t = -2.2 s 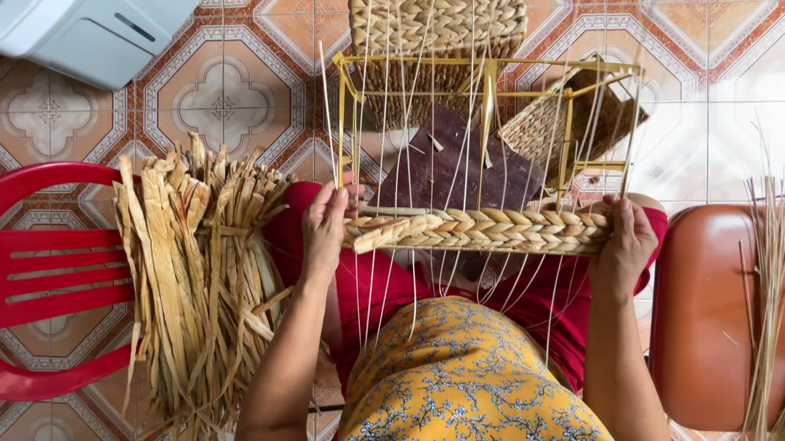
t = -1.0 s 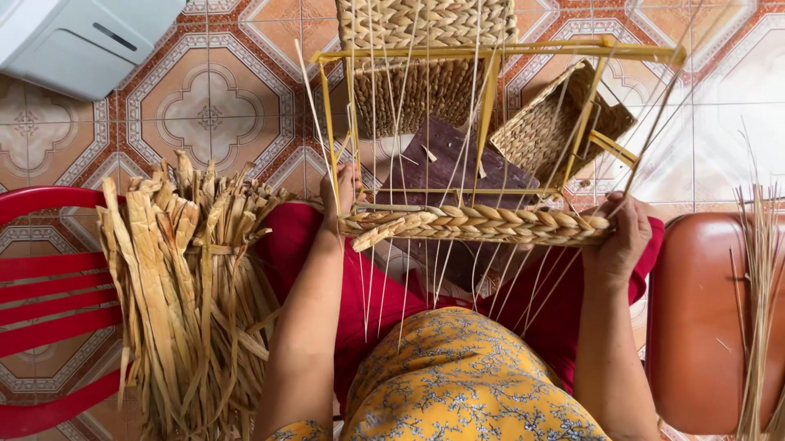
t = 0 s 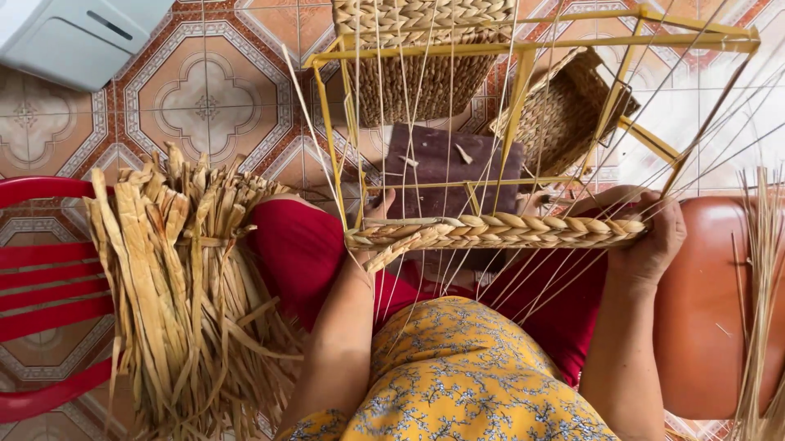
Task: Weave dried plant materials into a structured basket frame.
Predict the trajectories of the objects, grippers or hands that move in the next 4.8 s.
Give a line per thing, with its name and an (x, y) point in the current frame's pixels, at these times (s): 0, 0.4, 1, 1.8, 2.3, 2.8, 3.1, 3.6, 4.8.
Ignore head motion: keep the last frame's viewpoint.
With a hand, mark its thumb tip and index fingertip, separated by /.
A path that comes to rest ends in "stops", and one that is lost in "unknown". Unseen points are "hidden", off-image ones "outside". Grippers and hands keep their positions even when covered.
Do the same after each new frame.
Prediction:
yellow wire basket frame with woven rim: (509, 165) (499, 162) (505, 151) (501, 149) (504, 152) (470, 153) (480, 146) (479, 106) (482, 173)
large woven basket with handle notch: (421, 47) (421, 47) (415, 8) outside (416, 30) (429, 89) stops
left hand: (392, 189)/(393, 189) (362, 204)/(367, 199) (341, 64)/(337, 47) (364, 58)/(348, 21) (361, 93)/(349, 77) (306, 173)/(331, 165) (318, 196)/(333, 177) (299, 107)/(292, 115) (346, 212)/(350, 211)
right hand: (665, 201)/(648, 200) (649, 192)/(633, 191) (650, 186)/(631, 182) (647, 177)/(636, 173) (651, 173)/(636, 179) (608, 176)/(594, 175) (637, 164)/(617, 159) (665, 113)/(680, 103) (617, 171)/(602, 178)

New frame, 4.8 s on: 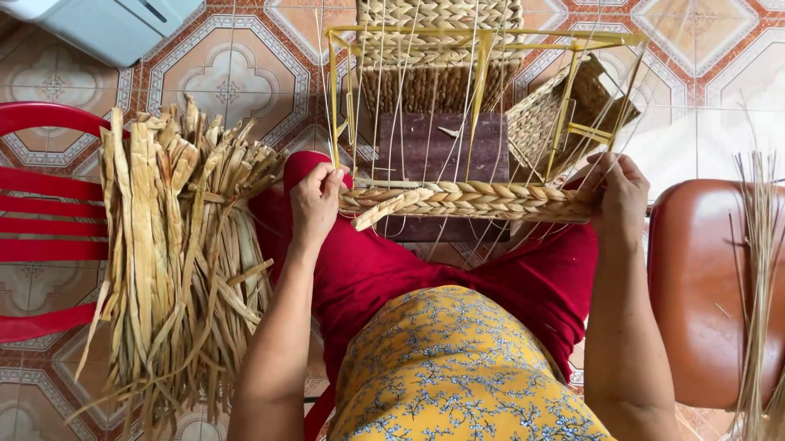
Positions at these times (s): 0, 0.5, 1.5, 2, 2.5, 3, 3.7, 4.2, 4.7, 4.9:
yellow wire basket frame with woven rim: (476, 141) (476, 142) (460, 135) (461, 134) (465, 132) (466, 134) (468, 147) stops
dried plant strand with thin tail: hidden hidden hidden (189, 214) (218, 206) (264, 193) (275, 232) (273, 219) (269, 234) (268, 231)
left hand: (338, 167)/(342, 168) (336, 166)/(345, 168) (278, 190)/(270, 178) (201, 161)/(191, 161) unknown
right hand: (611, 151)/(596, 159) (611, 153)/(593, 159) (542, 179)/(536, 176) (527, 186)/(519, 180) (510, 182)/(504, 174) (432, 195)/(436, 190) (443, 193)/(449, 192) (428, 189)/(436, 188) (440, 153)/(441, 149) (406, 189)/(409, 164)

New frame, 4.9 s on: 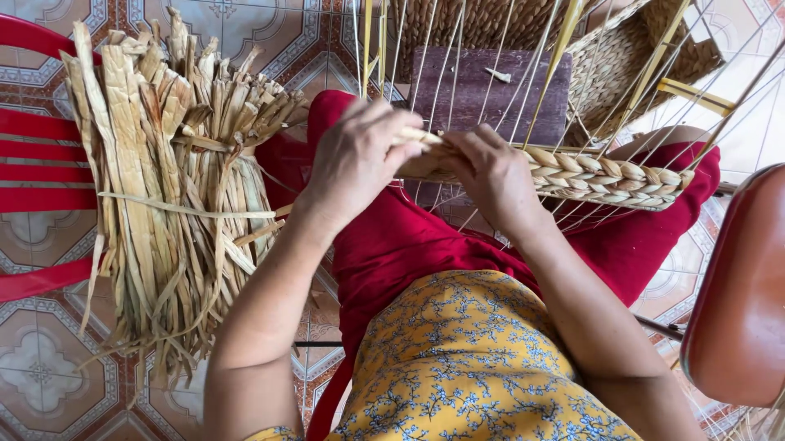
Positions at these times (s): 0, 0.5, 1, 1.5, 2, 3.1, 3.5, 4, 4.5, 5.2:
yellow wire basket frame with woven rim: (537, 116) (541, 116) (533, 112) (527, 112) (521, 110) (527, 115) (540, 120) stops
dried plant strand with thin tail: (277, 213) (280, 210) (272, 211) (262, 211) (262, 213) (268, 216) (281, 209) (288, 204) (303, 113) (288, 46)
left hand: (423, 151)/(416, 137) (459, 130)/(458, 125) (400, 150)/(381, 139) (333, 144)/(335, 145) (407, 174)/(383, 157) (425, 168)/(415, 154) (412, 146)/(409, 139) (406, 146)/(405, 134) (435, 162)/(417, 148) (329, 53)/(391, 66)
right hand: (444, 164)/(450, 134) (474, 134)/(478, 126) (436, 141)/(445, 130) (443, 130)/(454, 127) (442, 131)/(451, 126) (447, 133)/(454, 126) (430, 168)/(428, 127) (439, 161)/(427, 132) (434, 140)/(440, 130) (433, 127)/(435, 118)

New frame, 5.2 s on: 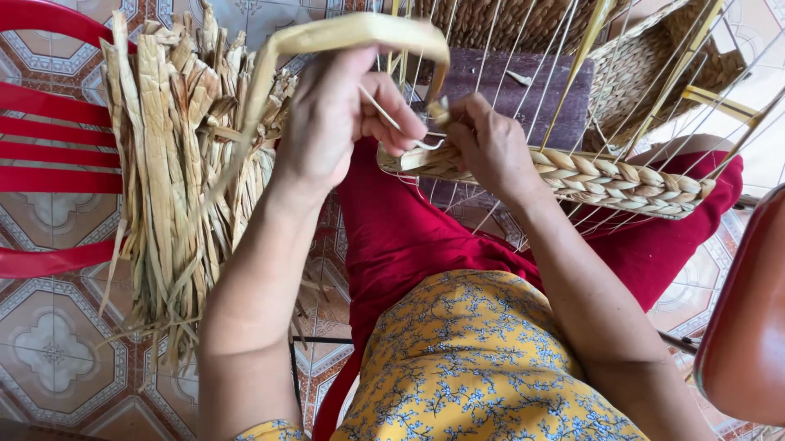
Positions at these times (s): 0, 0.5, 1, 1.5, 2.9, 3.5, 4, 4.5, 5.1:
yellow wire basket frame with woven rim: (562, 120) (557, 120) (557, 120) (561, 121) (546, 119) (517, 112) (523, 102) (515, 119) (551, 122)
dried plant strand with thin tail: (325, 34) (325, 175) (310, 220) (299, 217) (398, 171) (377, 199) stops
long wide dried plant strand: hidden hidden hidden hidden hidden hidden (150, 161) (259, 155) (259, 147)
left hand: (364, 44)/(422, 60) (216, 145)/(134, 131) (426, 162)/(415, 126) (405, 133)/(391, 131) (408, 182)/(399, 184) (256, 137)/(250, 132) (148, 156)/(134, 157) (253, 152)/(230, 142) (423, 146)/(419, 134)
right hand: (455, 125)/(458, 116) (440, 134)/(443, 133) (449, 125)/(458, 118) (427, 147)/(431, 129) (423, 131)/(425, 121) (445, 133)/(439, 114) (483, 147)/(473, 143) (460, 165)/(462, 116) (446, 125)/(446, 107)

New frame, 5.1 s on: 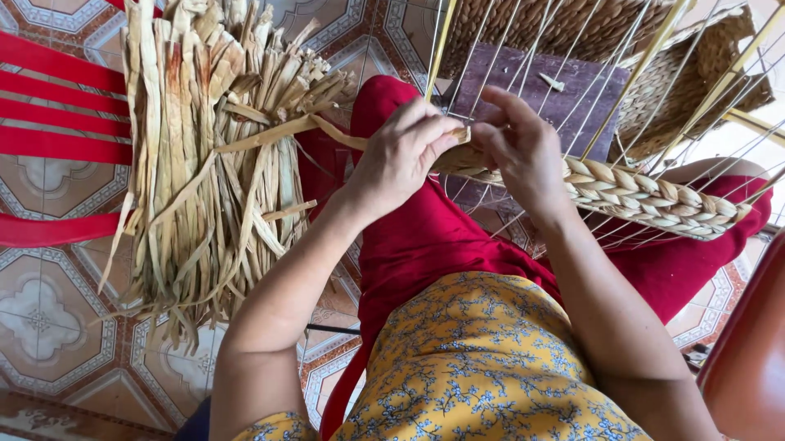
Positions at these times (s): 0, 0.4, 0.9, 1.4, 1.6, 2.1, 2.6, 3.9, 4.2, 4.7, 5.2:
dried plant strand with thin tail: (396, 191) (396, 191) (396, 191) (399, 170) (400, 160) (403, 129) (376, 93) (341, 83) (340, 130) (305, 125) (305, 125)
long wide dried plant strand: (288, 127) (282, 136) (264, 97) (265, 135) (267, 128) (263, 143) (265, 144) (272, 155) (289, 194) (270, 158) (279, 73)
left hand: (457, 142)/(454, 129) (459, 135)/(454, 129) (459, 141)/(452, 131) (454, 172)/(431, 142) (445, 159)/(439, 139) (410, 132)/(406, 129) (433, 115)/(434, 120) (409, 124)/(389, 109) (362, 140)/(352, 139) (392, 149)/(396, 128) (414, 130)/(399, 115)
right hand: (483, 123)/(484, 104) (487, 149)/(488, 146) (474, 169)/(480, 165) (469, 107)/(473, 110) (468, 109)/(471, 111) (433, 146)/(437, 122) (454, 129)/(458, 119) (443, 126)/(443, 117) (444, 123)/(451, 115) (435, 132)/(438, 115) (433, 126)/(438, 119)

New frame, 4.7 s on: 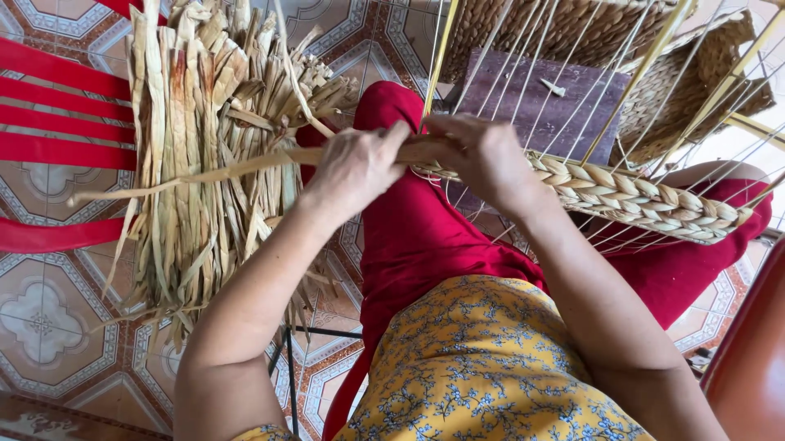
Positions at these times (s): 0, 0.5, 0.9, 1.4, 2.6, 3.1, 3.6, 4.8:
dried plant strand with thin tail: (313, 120) (313, 120) (313, 120) (313, 120) (313, 120) (313, 120) (335, 171) (327, 133)
long wide dried plant strand: (270, 160) (279, 75) (303, 49) (314, 47) (463, 122) (252, 93) (202, 76) (283, 127)
left hand: (392, 150)/(396, 129) (415, 131)/(399, 116) (426, 102)/(421, 69) (401, 111)/(396, 102) (379, 88)/(384, 86) (211, 53)/(240, 61) (342, 157)/(349, 154) (401, 111)/(403, 103)
right hand: (436, 134)/(439, 116) (433, 127)/(439, 120) (446, 123)/(462, 101) (442, 122)/(447, 100) (535, 140)/(529, 126) (576, 128)/(571, 121) (391, 127)/(426, 105) (404, 105)/(398, 92)

